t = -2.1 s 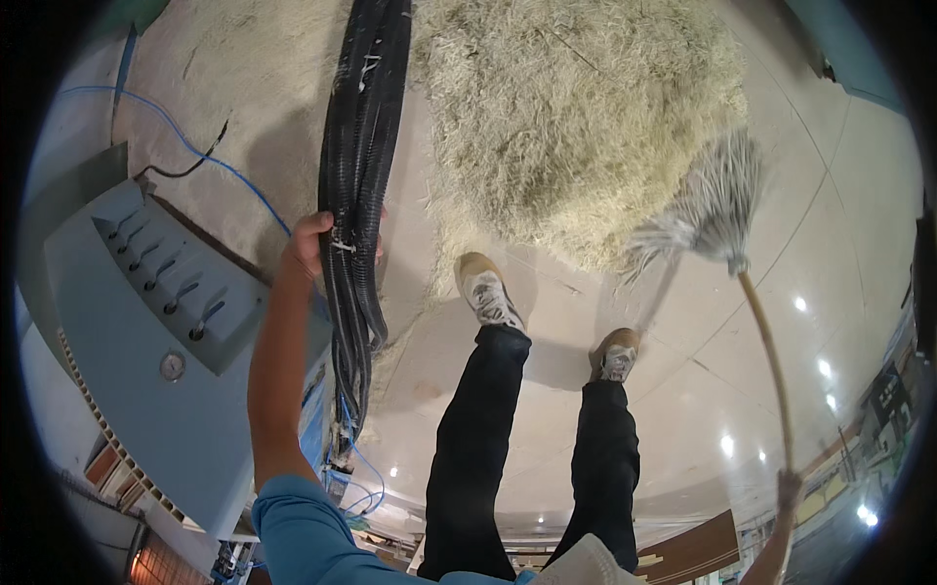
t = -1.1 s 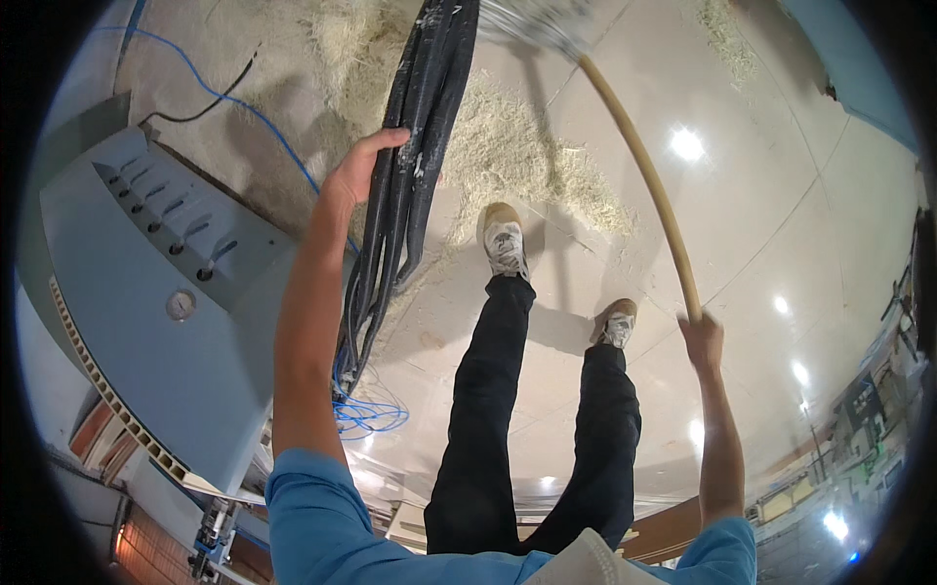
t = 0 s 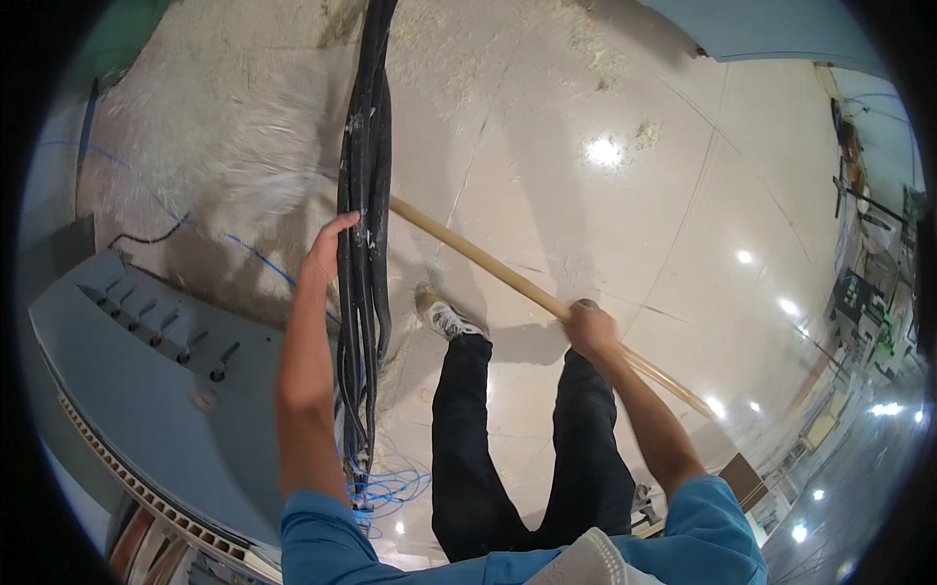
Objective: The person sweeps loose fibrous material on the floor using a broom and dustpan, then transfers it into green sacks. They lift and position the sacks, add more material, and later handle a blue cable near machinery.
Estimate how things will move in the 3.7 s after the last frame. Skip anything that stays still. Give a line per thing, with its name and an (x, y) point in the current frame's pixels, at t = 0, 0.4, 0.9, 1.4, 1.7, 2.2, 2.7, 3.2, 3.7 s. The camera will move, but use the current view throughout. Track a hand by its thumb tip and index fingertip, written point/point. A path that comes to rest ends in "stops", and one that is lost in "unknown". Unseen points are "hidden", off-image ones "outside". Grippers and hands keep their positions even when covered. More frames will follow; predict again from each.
broom with bamboo handle: (432, 227) (684, 232) (698, 127) (679, 150) (692, 168) (704, 128) (651, 59) (479, 54) (624, 164)
bundle of black corrugated hoses: (365, 183) (365, 178) (423, 193) (420, 183) (417, 162) (425, 128) (378, 135) (388, 132) (411, 116)
pile of pale fibrous shavings: (205, 110) hidden hidden hidden hidden hidden hidden (261, 58) hidden
left hand: (352, 212)/(368, 219) (353, 207)/(392, 226) (414, 212)/(426, 217) (423, 189)/(407, 190) (526, 211)/(514, 194) (432, 162)/(407, 151) (382, 168)/(354, 151) (397, 168)/(367, 148) (413, 165)/(383, 153)
right hand: (572, 320)/(576, 320) (746, 383)/(751, 387) (790, 265)/(799, 270) (703, 292)/(711, 301) (729, 312)/(739, 320) (776, 260)/(785, 265) (748, 162)/(759, 166) (528, 115)/(545, 118) (679, 298)/(691, 299)

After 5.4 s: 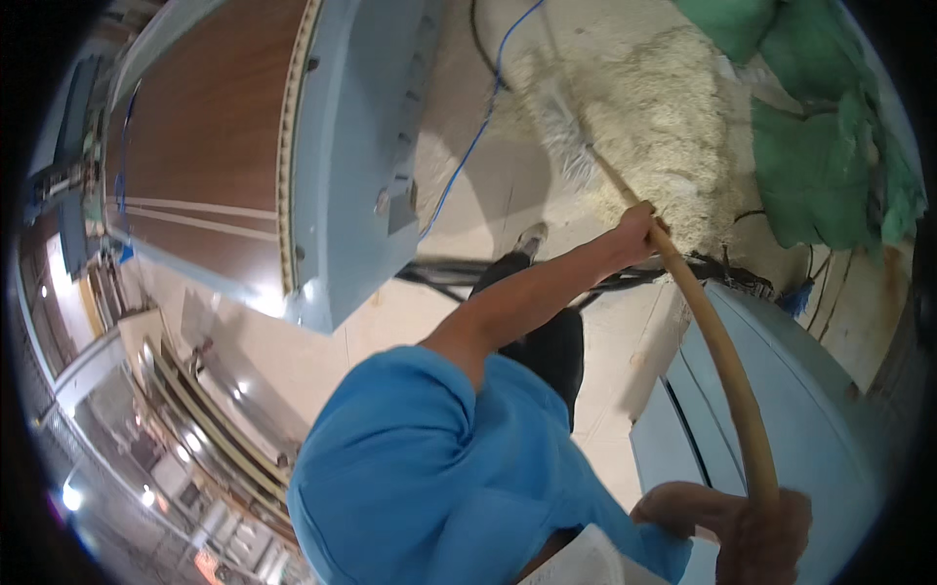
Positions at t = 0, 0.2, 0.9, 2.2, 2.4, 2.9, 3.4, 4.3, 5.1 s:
broom with bamboo handle: (654, 234) (636, 231) (688, 94) outside hidden hidden hidden hidden hidden
pile of pale fibrous shavings: (659, 139) (647, 126) (680, 82) (679, 142) stops
gray dustpan: hidden hidden hidden (873, 194) (873, 194) (873, 194) (873, 194) (857, 220) hidden
green woven sack of shavings: (725, 22) (725, 22) (725, 22) (725, 22) (725, 22) (725, 22) (725, 22) outside hidden
left hand: (651, 204)/(652, 208) (627, 209)/(628, 212) (681, 92)/(678, 99) (753, 3)/(748, 6) outside unknown

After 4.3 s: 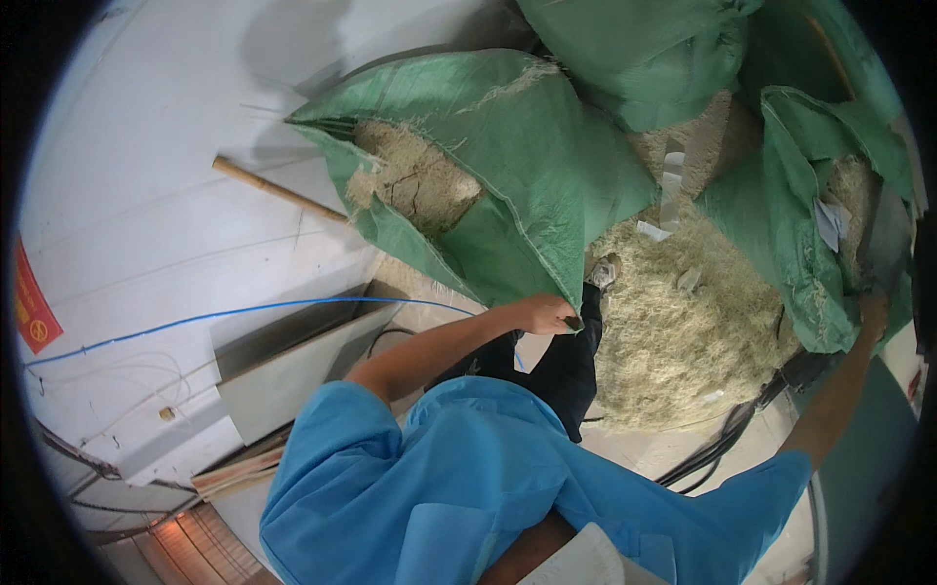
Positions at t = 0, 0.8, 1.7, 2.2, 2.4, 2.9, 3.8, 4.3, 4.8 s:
gray dustpan: (884, 241) (508, 214) (432, 177) (377, 181) (422, 199) (370, 187) (395, 190) (589, 316) (576, 314)
green woven sack of shavings: (476, 175) (477, 159) (504, 152) (484, 157) (487, 149) (499, 148) (482, 143) (494, 136) (478, 122)
left hand: (561, 329)/(568, 319) (398, 189)/(380, 191) (316, 239)/(330, 234) (290, 248)/(302, 238) (300, 238)/(309, 235) (293, 230)/(307, 230) (264, 205)/(274, 197) (281, 165)/(274, 160) (493, 190)/(484, 150)
right hand: (870, 289)/(881, 295) (550, 306)/(560, 308) (463, 258)/(485, 251) (414, 237)/(433, 243) (463, 260)/(478, 270) (409, 242)/(433, 242) (420, 258)/(447, 252) (550, 346)/(557, 350) (566, 330)/(576, 331)

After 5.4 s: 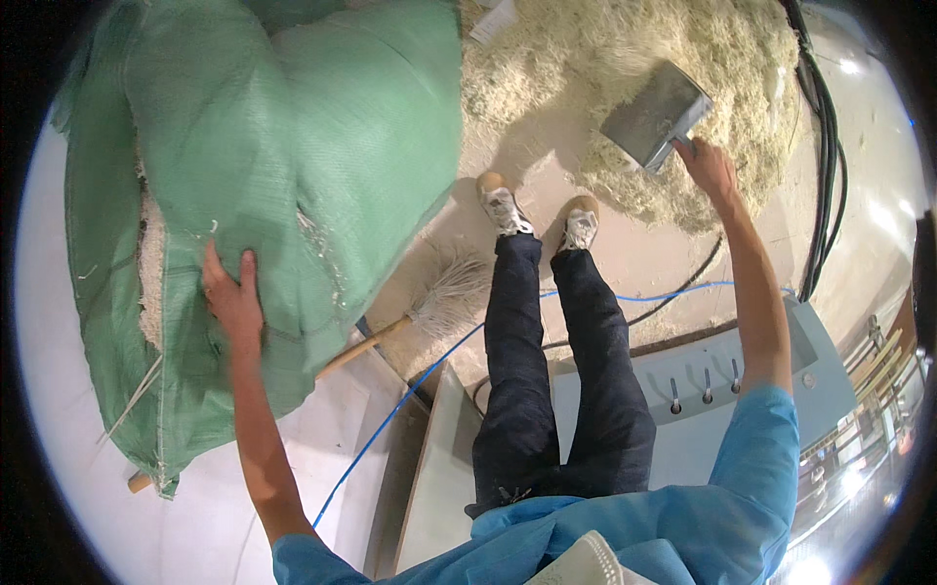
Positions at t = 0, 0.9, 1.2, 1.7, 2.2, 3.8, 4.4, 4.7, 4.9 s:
gray dustpan: (656, 117) (607, 21) outside (694, 101) (716, 267) (800, 311) (824, 261) (830, 277) (846, 304)
green woven sack of shavings: (263, 212) (297, 215) (287, 214) (280, 187) (267, 162) hidden (880, 450) (880, 450) hidden
left hand: (248, 253)/(211, 240) (268, 267)/(220, 247) (256, 273)/(216, 256) (246, 258)/(210, 243) (259, 242)/(218, 229) unknown
right hand: (668, 143)/(686, 151) (613, 40)/(631, 65) outside (702, 158)/(705, 175) (694, 308)/(687, 308) (795, 322)/(793, 315) (827, 260)/(827, 256) (839, 276)/(837, 264) (859, 290)/(858, 278)

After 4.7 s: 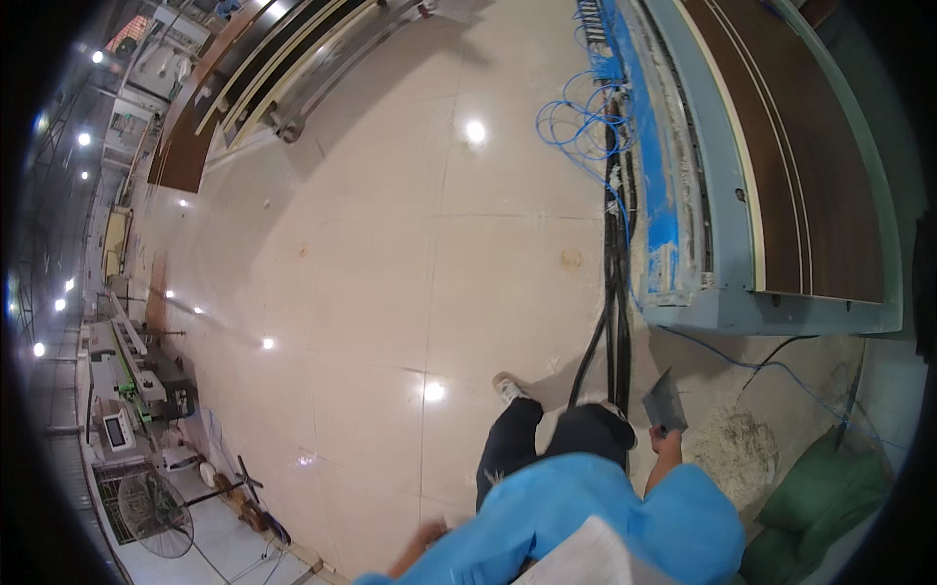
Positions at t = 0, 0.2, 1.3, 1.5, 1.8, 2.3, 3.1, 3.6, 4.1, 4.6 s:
gray dustpan: (665, 404) (648, 388) hidden hidden hidden hidden hidden hidden hidden hidden
left hand: (442, 505)/(443, 506) (374, 357)/(377, 357) (394, 107)/(395, 110) (429, 8)/(432, 14) outside outside outside outside outside outside
right hand: (671, 422)/(663, 424) (607, 394)/(603, 400) (466, 31)/(470, 36) (511, 20)/(512, 25) outside outside outside outside outside outside

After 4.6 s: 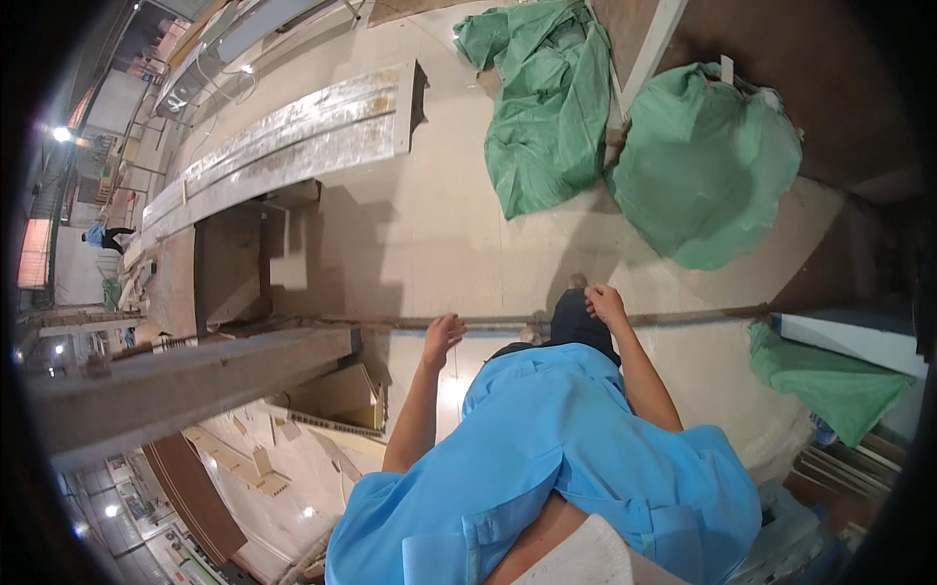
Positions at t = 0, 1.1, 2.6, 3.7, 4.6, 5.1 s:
empty green woven sack: (539, 37) (539, 37) outside (493, 7) outside outside
left hand: (450, 315)/(456, 315) (362, 96)/(342, 103) (470, 125)/(449, 127) (551, 307)/(534, 313) unknown
right hand: (586, 288)/(585, 296) (539, 43)/(544, 48) outside outside (514, 532)/(474, 524) (482, 574)/(448, 568)

